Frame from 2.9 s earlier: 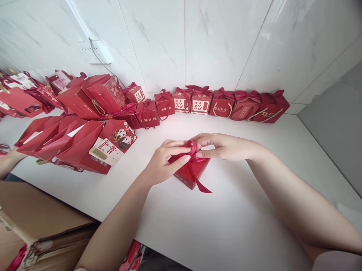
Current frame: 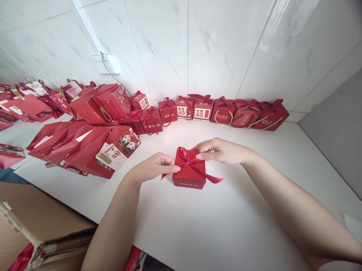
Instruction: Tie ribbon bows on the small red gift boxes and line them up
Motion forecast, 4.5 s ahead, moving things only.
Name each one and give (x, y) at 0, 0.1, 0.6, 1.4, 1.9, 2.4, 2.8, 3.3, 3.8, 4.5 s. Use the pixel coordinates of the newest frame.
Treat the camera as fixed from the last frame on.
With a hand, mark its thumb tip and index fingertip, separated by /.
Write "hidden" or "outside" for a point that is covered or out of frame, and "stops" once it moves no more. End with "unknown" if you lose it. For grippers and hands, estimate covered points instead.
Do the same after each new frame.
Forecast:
small red gift box with ribbon bow: (189, 169) (190, 169) (190, 173) (187, 172) (191, 174) (193, 174) (193, 174) stops
left hand: (182, 168)/(166, 175) (181, 170)/(166, 179) (174, 151)/(174, 151) (179, 151)/(168, 168) (185, 166)/(171, 172) (187, 161)/(180, 176) (189, 163)/(179, 176) (190, 172)/(174, 174) (190, 166)/(184, 175) (191, 166)/(182, 172)
right hand: (198, 159)/(196, 163) (198, 160)/(197, 164) (202, 150)/(198, 147) (211, 181)/(228, 183) (221, 179)/(233, 178) (204, 175)/(216, 184) (206, 175)/(221, 190) (209, 177)/(227, 190) (218, 155)/(227, 172) (183, 209)/(174, 197)

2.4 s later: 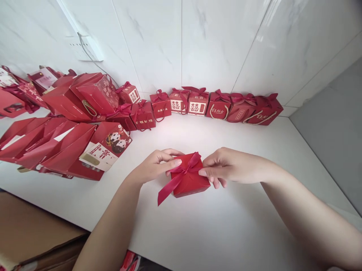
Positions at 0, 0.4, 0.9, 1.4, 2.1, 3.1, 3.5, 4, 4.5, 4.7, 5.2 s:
small red gift box with ribbon bow: (189, 175) (190, 174) (192, 175) (193, 176) (192, 176) (190, 180) (191, 183) stops
left hand: (183, 161)/(176, 178) (185, 163)/(174, 177) (186, 172)/(169, 176) (187, 167)/(180, 176) (187, 166)/(178, 173) (189, 193)/(186, 175) (185, 195)/(182, 180) (186, 193)/(183, 183) (196, 182)/(169, 180) (196, 184)/(169, 181) (180, 205)/(188, 165)
right hand: (201, 177)/(214, 185) (203, 176)/(219, 191) (206, 177)/(224, 189) (215, 155)/(224, 171) (179, 212)/(170, 201) (197, 171)/(199, 170) (198, 174)/(211, 182) (200, 173)/(213, 181) (198, 172)/(212, 182) (198, 173)/(213, 181) (200, 167)/(206, 181)

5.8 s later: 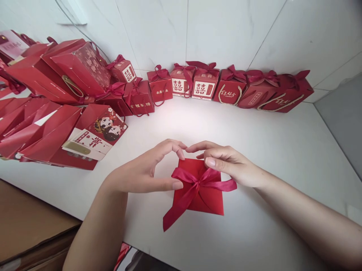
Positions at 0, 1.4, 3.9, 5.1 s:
small red gift box with ribbon bow: (198, 186) (194, 181) (202, 164) (191, 144)
left hand: (182, 189)/(187, 162) (200, 183)/(169, 174) (190, 180)/(196, 139) (185, 161)/(178, 122)
right hand: (204, 161)/(210, 177) (204, 156)/(210, 173) (241, 174)/(252, 185) (196, 159)/(210, 121)

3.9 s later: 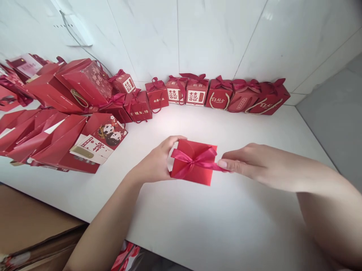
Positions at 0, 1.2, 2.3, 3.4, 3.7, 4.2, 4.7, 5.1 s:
small red gift box with ribbon bow: (193, 162) (185, 145) (189, 142) (178, 128) (191, 131) (185, 130) (164, 121) (148, 120)
left hand: (184, 177)/(188, 140) (180, 161)/(172, 126) (177, 150)/(179, 140) (165, 133)/(175, 126) (179, 143)/(177, 124) (155, 133)/(180, 128) (148, 126)/(173, 127) (145, 128)/(165, 127)
right hand: (225, 167)/(236, 177) (190, 159)/(200, 125) (199, 157)/(197, 135) (202, 150)/(200, 133) (205, 153)/(204, 129) (196, 160)/(198, 135) (196, 170)/(187, 158) (198, 166)/(189, 155)

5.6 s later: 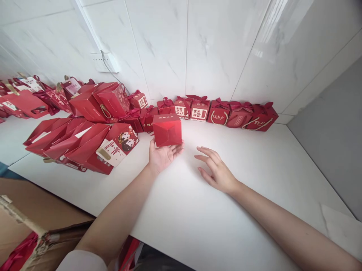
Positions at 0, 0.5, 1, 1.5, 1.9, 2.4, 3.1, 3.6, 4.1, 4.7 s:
small red gift box with ribbon bow: (167, 130) (185, 138) (181, 147) (182, 147) (181, 148) (181, 148) (188, 152) (199, 156) stops
left hand: (157, 136)/(179, 137) (173, 145)/(182, 141) (157, 134)/(162, 138) (169, 144)/(170, 149) (161, 140)/(162, 145) (164, 146)/(164, 150) (180, 150)/(178, 149) (187, 153)/(184, 155) (181, 152)/(183, 151) (173, 150)/(175, 151)
right hand: (203, 168)/(196, 158) (203, 166)/(206, 144) (209, 153)/(208, 147) (209, 155)/(207, 148) (209, 155)/(207, 149) (209, 156)/(207, 149) (208, 155)/(206, 150) (204, 181)/(220, 136) (200, 169)/(212, 139) (201, 168)/(210, 140)

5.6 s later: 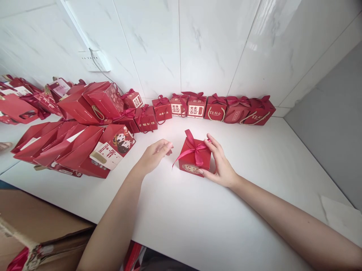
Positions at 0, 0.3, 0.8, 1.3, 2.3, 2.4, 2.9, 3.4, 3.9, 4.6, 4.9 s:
small red gift box with ribbon bow: (195, 157) (195, 157) (194, 158) (195, 157) (192, 149) (189, 147) (167, 134) (167, 134) (168, 134) (200, 152) (198, 153)
left hand: (171, 144)/(173, 150) (187, 154)/(186, 154) (180, 151)/(177, 159) (178, 151)/(178, 156) (192, 173)/(185, 137) (191, 164)/(182, 138) (153, 137)/(172, 136) (154, 137)/(173, 137) (158, 138)/(180, 137) (177, 151)/(184, 157) (172, 142)/(176, 141)
right hand: (198, 170)/(205, 140) (198, 171)/(199, 147) (199, 169)/(199, 148) (199, 168)/(206, 140) (198, 164)/(195, 156) (200, 160)/(196, 151) (202, 159)/(199, 144) (202, 159)/(199, 144) (202, 161)/(199, 145) (219, 142)/(220, 138) (222, 140)/(214, 141)

